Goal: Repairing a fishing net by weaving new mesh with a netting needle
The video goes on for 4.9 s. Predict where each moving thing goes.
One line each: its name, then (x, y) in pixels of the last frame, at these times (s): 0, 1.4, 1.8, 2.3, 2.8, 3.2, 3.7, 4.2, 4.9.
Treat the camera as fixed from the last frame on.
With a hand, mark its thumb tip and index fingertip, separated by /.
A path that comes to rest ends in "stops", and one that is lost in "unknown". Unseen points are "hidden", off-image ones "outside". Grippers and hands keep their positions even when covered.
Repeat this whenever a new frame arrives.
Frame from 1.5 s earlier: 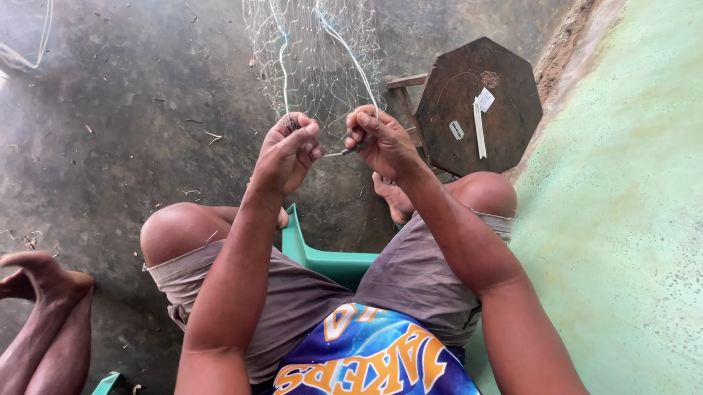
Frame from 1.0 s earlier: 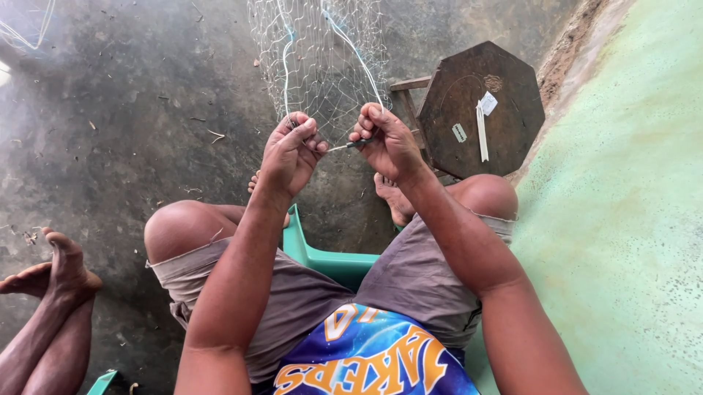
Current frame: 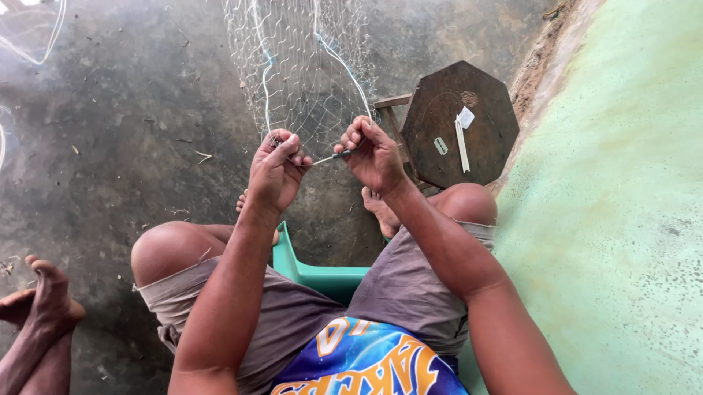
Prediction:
white fishing net with weighted rope: (302, 77) (294, 44) (282, 28) outside (278, 15) (268, 32) (292, 46) (320, 47) (298, 35)
left hand: (294, 137)/(289, 137) (258, 136)/(252, 136) (240, 139)/(236, 140) (212, 142)/(207, 142) (184, 142)/(179, 144) (173, 141)/(166, 144) (217, 165)/(213, 155) (253, 183)/(245, 172) (204, 156)/(212, 163)
right hand: (363, 122)/(356, 124) (392, 104)/(394, 104) (409, 85)/(404, 97) (463, 65)/(466, 60) (466, 68)/(452, 70) (464, 94)/(455, 100) (482, 108)/(471, 117) (498, 114)/(487, 124) (441, 134)/(441, 152)

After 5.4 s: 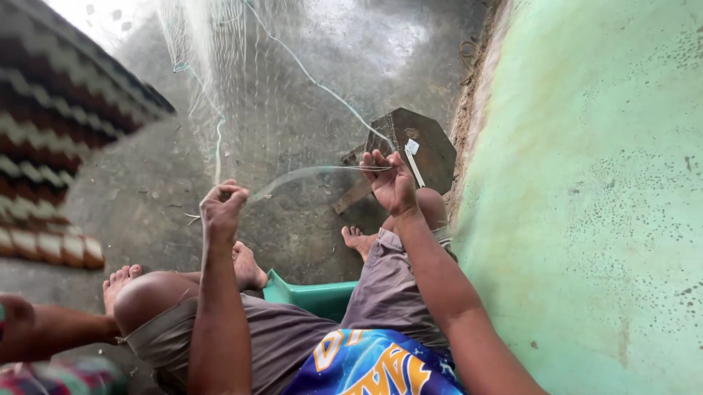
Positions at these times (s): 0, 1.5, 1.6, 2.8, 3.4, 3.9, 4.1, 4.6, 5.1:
white fishing net with weighted rope: (275, 88) (284, 130) (283, 128) (282, 126) (272, 114) (270, 89) (284, 91) (287, 95) (274, 101)
left hand: (244, 192)/(242, 191) (220, 187)/(225, 191) (219, 188)/(224, 191) (234, 188)/(240, 191) (254, 205)/(255, 213) (181, 200)/(190, 210) (164, 200)/(172, 210) (150, 200)/(163, 210) (143, 202)/(156, 212)
right hand: (396, 152)/(392, 163) (392, 152)/(387, 152) (390, 153)/(386, 155) (360, 168)/(356, 175) (380, 132)/(366, 141) (469, 95)/(456, 101) (467, 110)/(460, 119) (463, 118)/(456, 125) (460, 124)/(453, 129)

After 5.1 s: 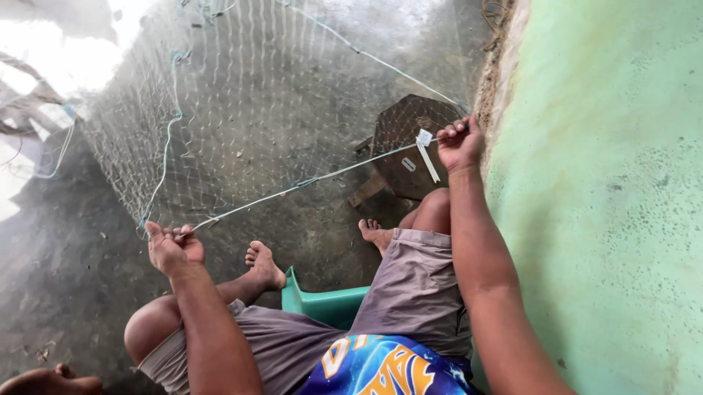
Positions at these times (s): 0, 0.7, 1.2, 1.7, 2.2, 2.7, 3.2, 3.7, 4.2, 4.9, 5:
white fishing net with weighted rope: (264, 110) (268, 113) (293, 74) (237, 126) (270, 108) (265, 106) (248, 115) (245, 112) (254, 118) (266, 102) (268, 105)
left hand: (148, 224)/(161, 234) (144, 222)/(157, 234) (246, 192)/(273, 197) (258, 304)/(266, 280) (84, 287)/(73, 279) (144, 238)/(154, 230) (127, 242)/(139, 241) (135, 243)/(141, 247) (158, 236)/(164, 245) (200, 221)/(205, 232) (200, 219)/(206, 230)
right hand: (474, 113)/(466, 119) (477, 118)/(470, 125) (379, 159)/(376, 163) (339, 129)/(312, 146) (476, 78)/(473, 73) (460, 124)/(444, 123) (411, 135)/(412, 132) (424, 127)/(427, 129) (423, 125)/(423, 134) (417, 126)/(417, 129) (423, 125)/(420, 131)

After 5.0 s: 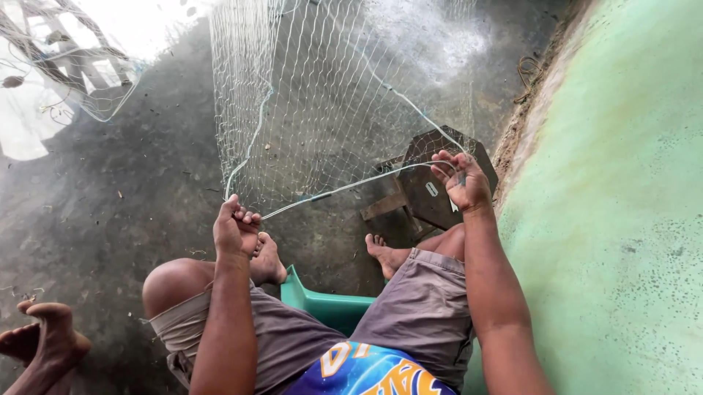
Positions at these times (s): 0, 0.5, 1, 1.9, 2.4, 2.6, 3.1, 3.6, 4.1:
white fishing net with weighted rope: (324, 104) (323, 114) (327, 109) (358, 89) (358, 87) (345, 81) (339, 74) (340, 80) (343, 85)
left hand: (233, 196)/(236, 207) (233, 196)/(237, 207) (292, 213)/(285, 205) (327, 173)/(373, 184) (332, 140)/(338, 134) (351, 144)/(350, 136) (337, 112)/(336, 115) (350, 132)/(347, 133) (365, 154)/(362, 153)
right hand: (460, 153)/(457, 159) (472, 149)/(456, 154) (423, 172)/(422, 169) (393, 180)/(386, 183) (408, 157)/(404, 159) (402, 151)/(397, 155) (398, 146)/(393, 149) (397, 142)/(392, 146) (367, 149)/(367, 145)

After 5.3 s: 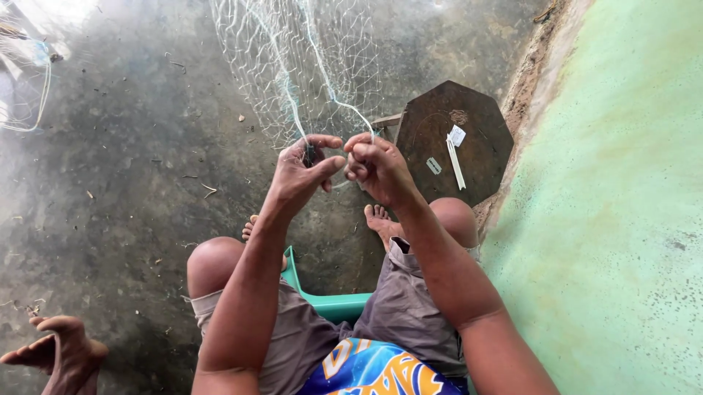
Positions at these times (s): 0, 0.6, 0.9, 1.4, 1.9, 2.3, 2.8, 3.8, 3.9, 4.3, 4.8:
white fishing net with weighted rope: (305, 75) (303, 70) (302, 71) (301, 70) (294, 72) (299, 71) (301, 71) (295, 75) (298, 75) (294, 75) (289, 74)
left hand: (344, 162)/(338, 146) (340, 161)/(334, 150) (338, 157)/(335, 157) (335, 145)/(334, 144) (326, 136)/(327, 137) (327, 137)/(327, 139) (336, 140)/(333, 141) (317, 133)/(321, 141) (314, 134)/(322, 141) (335, 146)/(328, 143) (287, 120)/(295, 124)
right hand: (354, 150)/(346, 146) (346, 156)/(345, 152) (347, 154)/(344, 153) (347, 155)/(344, 152) (345, 151)/(343, 151) (361, 137)/(343, 133) (331, 159)/(332, 157) (341, 150)/(338, 150) (345, 149)/(341, 147) (345, 149)/(342, 150) (360, 136)/(355, 138)

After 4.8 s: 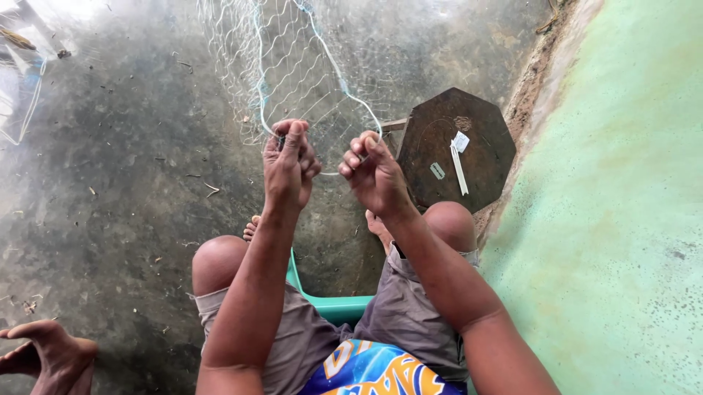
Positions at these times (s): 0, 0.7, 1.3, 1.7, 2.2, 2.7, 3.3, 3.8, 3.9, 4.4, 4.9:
white fishing net with weighted rope: (299, 77) (283, 73) (288, 71) (282, 64) (279, 48) (272, 37) (271, 49) (260, 56) (254, 63) (257, 74) (256, 70)
left hand: (296, 123)/(303, 126) (277, 124)/(275, 123) (277, 116)/(283, 116) (268, 117)/(275, 117) (295, 131)/(281, 118) (238, 121)/(236, 130) (170, 139)/(174, 151) (189, 144)/(189, 150) (203, 146)/(203, 144) (228, 155)/(226, 149) (228, 147)/(218, 142)
right hand: (367, 140)/(361, 142) (375, 138)/(369, 142) (383, 135)/(379, 139) (382, 131)/(376, 134) (381, 130)/(375, 140) (390, 125)/(380, 122) (410, 124)/(406, 121) (403, 128)/(398, 133) (404, 129)/(401, 134) (372, 139)/(365, 135) (351, 145)/(353, 151)

